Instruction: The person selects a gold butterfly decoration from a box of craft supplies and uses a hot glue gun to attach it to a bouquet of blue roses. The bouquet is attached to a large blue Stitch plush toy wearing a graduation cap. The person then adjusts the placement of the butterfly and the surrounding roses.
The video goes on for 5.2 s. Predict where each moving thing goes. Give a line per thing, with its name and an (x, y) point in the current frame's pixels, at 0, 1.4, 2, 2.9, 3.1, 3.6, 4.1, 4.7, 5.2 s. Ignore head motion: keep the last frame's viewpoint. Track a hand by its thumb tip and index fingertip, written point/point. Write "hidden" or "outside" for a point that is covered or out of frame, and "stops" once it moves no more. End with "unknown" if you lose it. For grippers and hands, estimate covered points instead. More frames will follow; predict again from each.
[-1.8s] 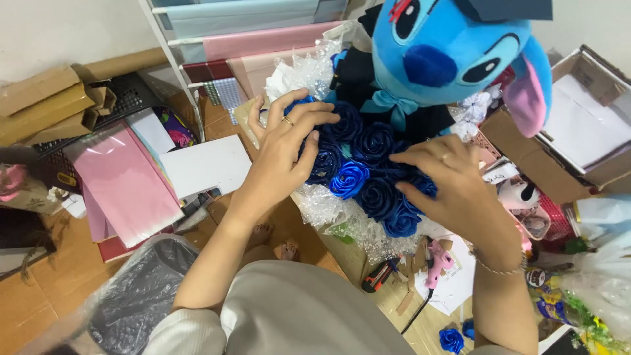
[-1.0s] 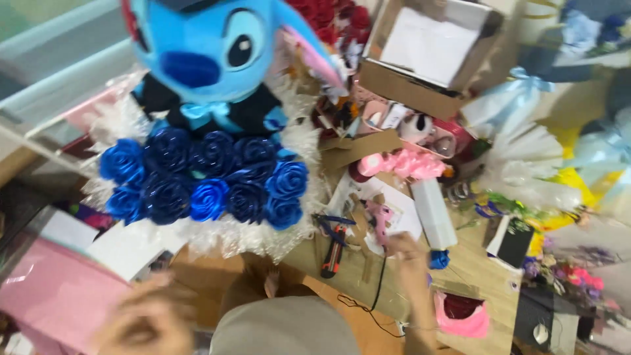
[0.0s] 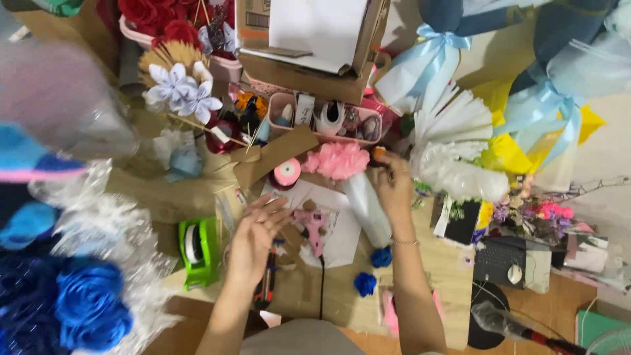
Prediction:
cardboard box with white paper: (311, 39) (311, 39) (311, 39) (311, 39) (311, 39) (311, 39) (311, 39) (322, 20) outside
small clear plastic packet: hidden (354, 144) (388, 113) hidden hidden hidden hidden hidden hidden
left hand: (257, 212)/(270, 196) (344, 157)/(337, 153) (272, 172)/(275, 157) (334, 129)/(329, 115) (316, 127)/(309, 124) (347, 138)/(341, 121) (302, 103)/(294, 95) (291, 38)/(261, 71) (255, 7)/(216, 35)
right hand: (375, 167)/(373, 158) (366, 148)/(377, 143) (387, 124)/(387, 120) (367, 125)/(366, 115) (350, 125)/(339, 109) (356, 119)/(349, 109) (365, 95)/(366, 77) (350, 68)/(369, 48) (330, 40)/(351, 17)

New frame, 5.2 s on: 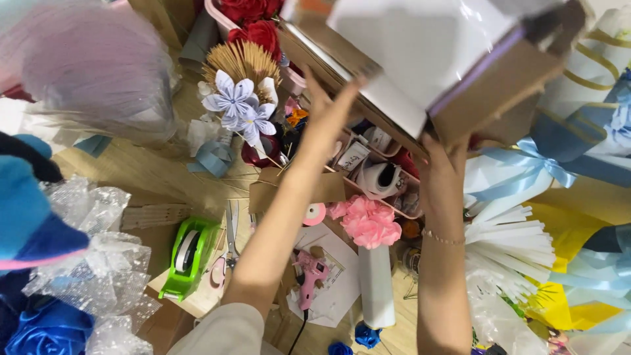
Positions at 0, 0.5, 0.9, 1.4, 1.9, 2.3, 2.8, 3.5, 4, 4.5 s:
cardboard box with white paper: (419, 54) (317, 16) (301, 21) stops
light blue wrapped bouquet: (542, 158) (542, 158) (542, 158) (542, 158) (547, 166) (491, 129) (417, 77) (417, 87) stops
bright pink ribbon roll: hidden (429, 145) (429, 145) (429, 145) (431, 133) (403, 98) hidden hidden hidden hidden
pale pink satin ribbon roll: hidden hidden hidden hidden hidden hidden (459, 166) (449, 174) hidden hidden
left hand: (363, 73)/(303, 67) (305, 19)/outside (328, 106)/(329, 84) (422, 153)/(434, 141) (431, 133)/(423, 118) (445, 106)/(444, 81) (425, 94)/(409, 57) (423, 199)/(430, 183) (421, 190)/(426, 176) (412, 196)/(420, 180)
right hand: (425, 129)/(457, 109) (340, 57)/(367, 22) (450, 111)/(437, 100) (468, 201)/(486, 198) (527, 153)/(583, 171) (470, 125)/(521, 129) (467, 141)/(459, 134) (447, 196)/(446, 178) (426, 179)/(431, 176) (429, 181)/(434, 171)

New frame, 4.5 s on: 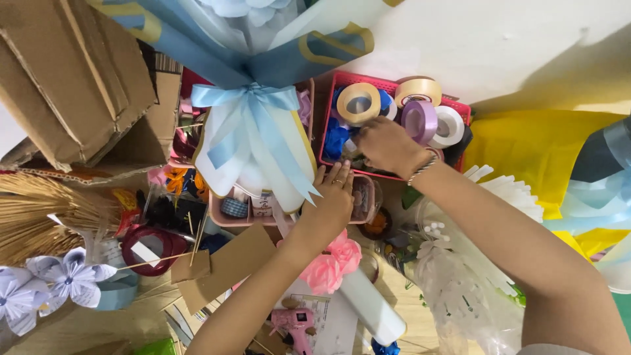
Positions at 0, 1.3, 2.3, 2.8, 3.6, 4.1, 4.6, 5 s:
gold butterfly cutout sheet: (352, 150) (383, 225) outside outside outside outside outside outside
clear plastic sleeve: hidden (383, 227) outside outside outside outside outside outside
left hand: (353, 198)/(353, 172) (335, 326)/(353, 287) outside outside outside outside outside outside
right hand: (368, 160)/(367, 147) (444, 219)/(478, 246) outside outside outside outside outside outside

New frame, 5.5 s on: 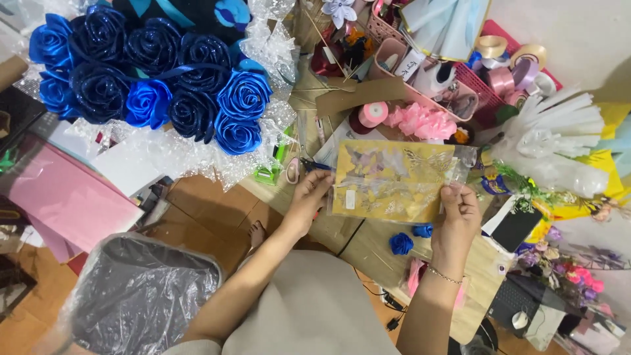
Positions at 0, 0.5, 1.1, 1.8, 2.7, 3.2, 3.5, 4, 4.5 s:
gold butterfly cutout sheet: (392, 181) (376, 172) (347, 153) (371, 158) (396, 166) (393, 145) (420, 167) (443, 183) (467, 153)
clear plastic sleeve: (402, 182) (382, 174) (382, 162) (390, 159) (399, 167) (399, 163) (410, 178) (408, 201) (432, 159)
left hand: (331, 177)/(334, 175) (330, 173)/(325, 170) (306, 147)/(303, 148) (357, 149)/(356, 148) (387, 180)/(387, 186) (393, 151)/(395, 145) (366, 156)/(384, 131) (395, 174)/(394, 175) (401, 154)/(401, 154)
right hand: (447, 188)/(451, 188) (421, 179)/(424, 178) (426, 167)/(428, 167) (401, 176)/(401, 168) (392, 163)/(378, 155) (391, 164)/(379, 159) (392, 169)/(380, 165) (406, 202)/(396, 196) (512, 159)/(499, 149)

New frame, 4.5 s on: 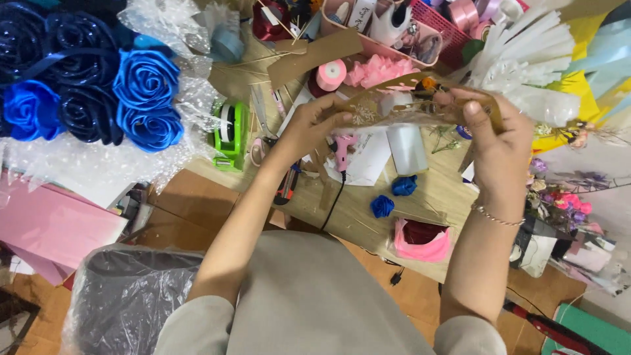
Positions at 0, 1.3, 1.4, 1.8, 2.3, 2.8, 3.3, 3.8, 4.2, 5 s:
gold butterfly cutout sheet: (419, 104) (445, 61) (427, 90) (385, 130) (371, 155) (357, 155) (377, 148) (378, 166) (372, 170) (377, 172)
clear plastic sleeve: (389, 116) (316, 58) (323, 51) stops
left hand: (351, 117)/(354, 117) (289, 67)/(272, 45) (323, 87)/(329, 88) (346, 125)/(352, 120) (361, 145)/(365, 136) (353, 136)/(358, 131) (354, 154)/(360, 144) (368, 170)/(370, 158) (366, 161)/(368, 163) (380, 169)/(377, 166)
right hand: (465, 102)/(451, 93) (490, 71)/(481, 60) (468, 96)/(463, 85) (438, 142)/(441, 126) (370, 153)/(377, 153) (380, 178)/(378, 149) (388, 170)/(397, 154) (377, 163)/(388, 164) (367, 181)/(379, 175) (368, 183)/(381, 181)

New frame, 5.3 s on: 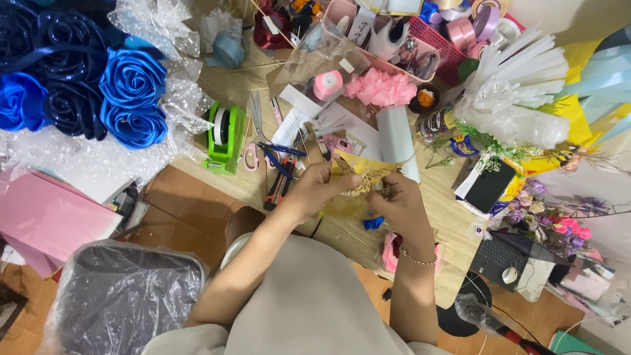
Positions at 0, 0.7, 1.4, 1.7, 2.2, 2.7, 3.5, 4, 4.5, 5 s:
gold butterfly cutout sheet: (357, 183) (361, 190) (363, 186) (369, 182) (376, 205) (404, 168) (396, 175) stops
gold butterfly decoration: (364, 183) (371, 190) (375, 172) (396, 179) (405, 183) (396, 184) (431, 222) (308, 200) (144, 210) (111, 224)
left hand: (360, 178)/(360, 179) (371, 189)/(370, 179) (366, 183)/(376, 183) (357, 176)/(368, 182) (397, 184)/(400, 182) (397, 173)/(392, 179) (383, 170)/(370, 149) (289, 192)/(287, 191) (126, 239)/(111, 227) (74, 252)/(77, 243)
right hand: (365, 194)/(372, 194) (367, 187)/(373, 184) (370, 182)/(378, 178) (382, 192)/(387, 189) (392, 188)/(399, 183) (406, 179)/(413, 178) (425, 224)/(430, 225) (306, 200)/(313, 199) (153, 217)/(171, 212) (121, 229)/(133, 225)

